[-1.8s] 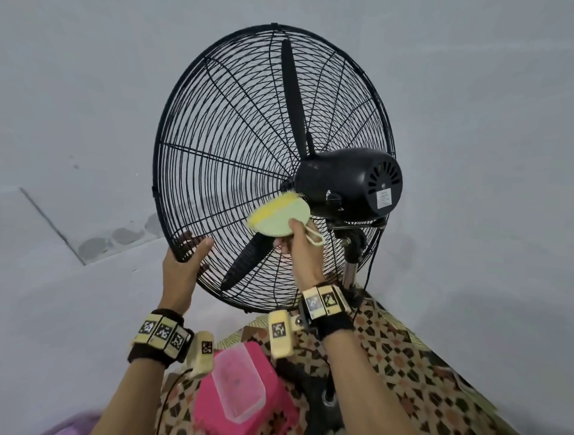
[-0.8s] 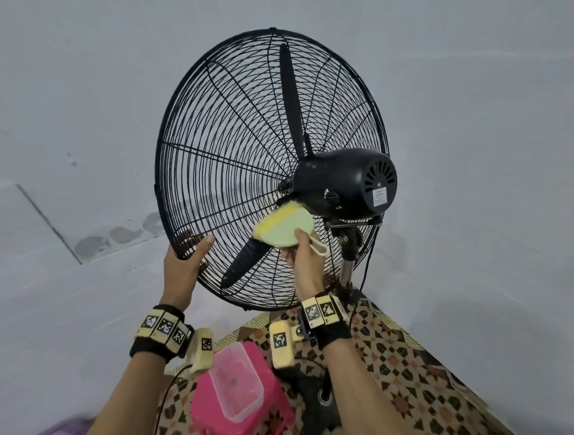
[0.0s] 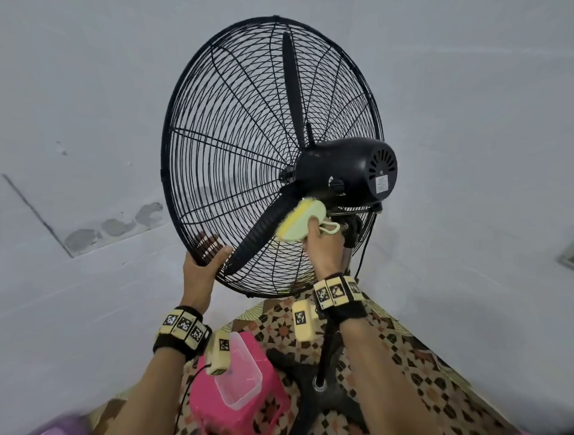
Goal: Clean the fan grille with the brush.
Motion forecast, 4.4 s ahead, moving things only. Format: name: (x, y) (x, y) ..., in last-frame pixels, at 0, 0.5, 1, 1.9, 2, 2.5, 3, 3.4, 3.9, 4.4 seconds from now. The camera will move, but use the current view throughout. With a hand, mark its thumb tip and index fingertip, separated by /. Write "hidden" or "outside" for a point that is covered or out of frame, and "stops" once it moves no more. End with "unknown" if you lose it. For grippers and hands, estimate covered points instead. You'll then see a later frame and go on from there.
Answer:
pale green scrub brush with yellow bristles: (300, 220) (295, 228) (282, 247) (288, 236) (270, 255) (253, 282) (263, 270) (257, 285) (260, 289) (222, 312)
left hand: (228, 248)/(213, 238) (229, 247)/(213, 237) (227, 250)/(211, 240) (231, 256)/(222, 248) (230, 255)/(220, 247) (230, 254)/(218, 248) (233, 255)/(217, 246) (234, 256)/(214, 241) (230, 266)/(220, 248) (229, 265)/(217, 253)
right hand: (313, 220)/(307, 226) (305, 227)/(300, 235) (296, 240)/(292, 248) (298, 239)/(291, 245) (280, 258)/(274, 267) (266, 280)/(259, 288) (273, 273)/(268, 279) (265, 288)/(259, 290) (260, 300)/(261, 294) (216, 324)/(237, 311)

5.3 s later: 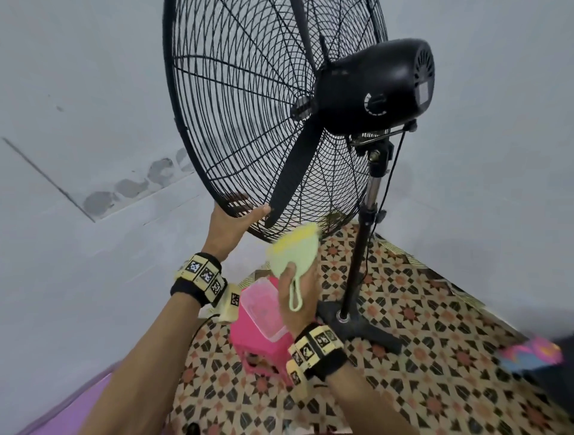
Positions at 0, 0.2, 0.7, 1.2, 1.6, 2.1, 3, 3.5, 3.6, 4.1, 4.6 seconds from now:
pale green scrub brush with yellow bristles: (293, 250) (324, 254) (331, 248) (292, 239) (306, 237) (289, 245) (327, 240) (305, 234) (306, 238) (344, 224) (326, 220)
left hand: (266, 204)/(247, 197) (269, 202)/(246, 196) (269, 202)/(251, 205) (280, 208)/(267, 206) (280, 211)/(262, 205) (280, 210)/(267, 202) (285, 207)/(262, 201) (279, 209)/(263, 207) (277, 209)/(265, 209) (274, 208)/(258, 211) (278, 210)/(268, 218)
right hand: (291, 261)/(303, 244) (327, 258)/(341, 248) (338, 252)/(336, 253) (290, 253)/(289, 246) (300, 251)/(301, 244) (292, 264)/(296, 245) (331, 247)/(326, 245) (308, 237)/(313, 228) (301, 254)/(304, 229) (344, 227)/(356, 197) (332, 222)/(338, 189)

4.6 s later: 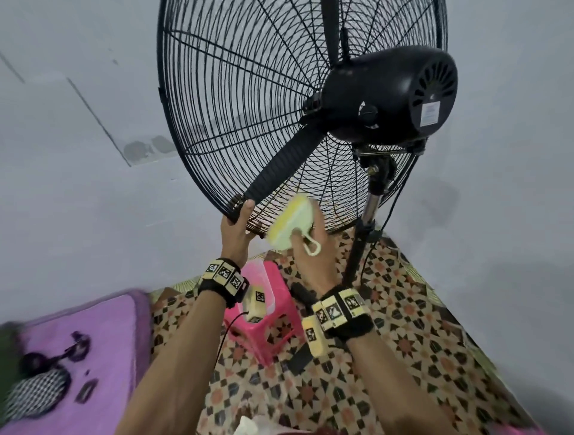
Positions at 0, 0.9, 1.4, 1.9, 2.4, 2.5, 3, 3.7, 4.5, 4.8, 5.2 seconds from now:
pale green scrub brush with yellow bristles: (291, 222) (292, 207) (323, 219) (302, 199) (305, 196) (324, 204) (314, 185) (320, 184) (334, 179) (318, 172) (312, 169)
left hand: (250, 200)/(250, 204) (253, 204)/(252, 204) (252, 203)/(250, 204) (277, 228)/(263, 219) (275, 224)/(249, 217) (273, 224)/(249, 217) (274, 223)/(248, 216) (273, 222)/(240, 218) (272, 223)/(249, 214) stops
right hand: (297, 227)/(313, 195) (302, 213)/(315, 183) (327, 219)/(344, 195) (312, 199)/(328, 170) (316, 197)/(330, 170) (330, 204)/(345, 179) (324, 186)/(339, 159) (330, 182)/(344, 156) (345, 181)/(342, 180) (332, 176)/(327, 176) (327, 174)/(322, 176)

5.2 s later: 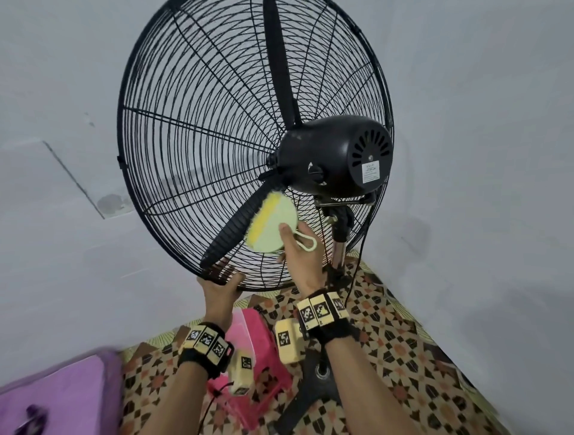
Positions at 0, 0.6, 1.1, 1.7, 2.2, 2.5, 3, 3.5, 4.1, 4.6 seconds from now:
pale green scrub brush with yellow bristles: (272, 222) (298, 231) (288, 218) (301, 223) (278, 212) (289, 218) (300, 221) (295, 220) (296, 227) (297, 219)
left hand: (241, 274)/(213, 268) (243, 277)/(224, 264) (250, 282)/(243, 270) (248, 281)/(239, 268) (245, 280)/(243, 267) (241, 279)/(243, 264) (259, 284)/(255, 272) (273, 284)/(268, 291) (266, 272)/(264, 275) (265, 273)/(260, 274)
right hand: (286, 227)/(282, 228) (305, 227)/(305, 229) (294, 209)/(291, 224) (308, 213)/(308, 228) (289, 209)/(286, 223) (293, 215)/(293, 223) (309, 224)/(321, 208) (305, 223)/(313, 204) (304, 231)/(315, 210) (305, 230)/(317, 209)

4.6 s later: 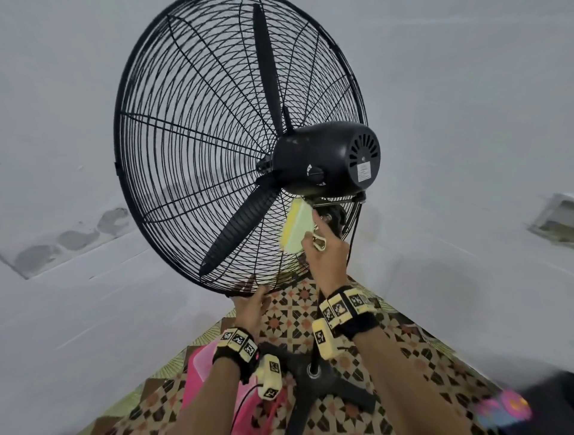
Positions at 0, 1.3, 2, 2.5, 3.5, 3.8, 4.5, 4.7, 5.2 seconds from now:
pale green scrub brush with yellow bristles: (297, 226) (296, 264) (288, 292) (283, 302) (275, 304) (274, 307) (308, 257) (301, 249) (304, 217)
left hand: (265, 288)/(256, 291) (269, 290)/(270, 291) (270, 291)/(267, 293) (272, 290)/(269, 291) (270, 289)/(262, 288) (271, 289)/(262, 285) (274, 292)/(258, 281) (283, 292)/(263, 284) (285, 287)/(271, 290)
right hand: (308, 235)/(314, 213) (306, 271)/(314, 247) (296, 296)/(302, 267) (290, 317)/(296, 296) (278, 307)/(281, 317) (277, 311)/(279, 320) (309, 270)/(315, 262) (305, 251)/(309, 242) (299, 232)/(307, 214)

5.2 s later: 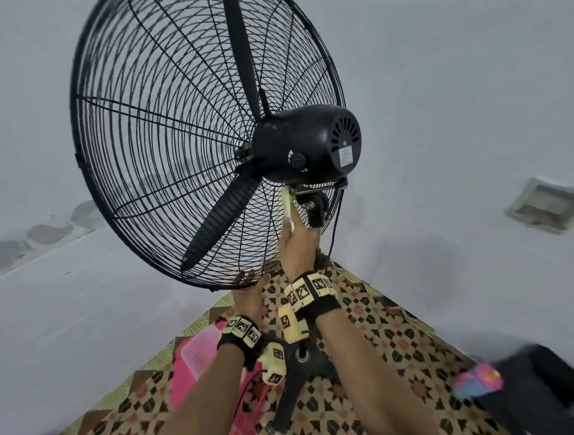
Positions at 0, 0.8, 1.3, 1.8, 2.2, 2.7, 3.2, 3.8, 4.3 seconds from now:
pale green scrub brush with yellow bristles: (288, 205) (271, 223) (297, 215) (274, 230) (284, 230) (304, 228) (277, 244) (305, 242) (279, 258)
left hand: (271, 277)/(257, 279) (269, 276)/(253, 279) (271, 277)/(261, 283) (268, 275)/(260, 279) (270, 276)/(252, 280) (270, 277)/(262, 286) (270, 277)/(266, 283) (270, 276)/(267, 282) (260, 271)/(258, 270)
right hand: (283, 221)/(291, 202) (283, 233)/(285, 219) (298, 227)/(303, 214) (286, 239)/(288, 225) (295, 237)/(298, 226) (306, 239)/(312, 227) (288, 256)/(291, 238) (309, 252)/(315, 239) (289, 269)/(290, 252)

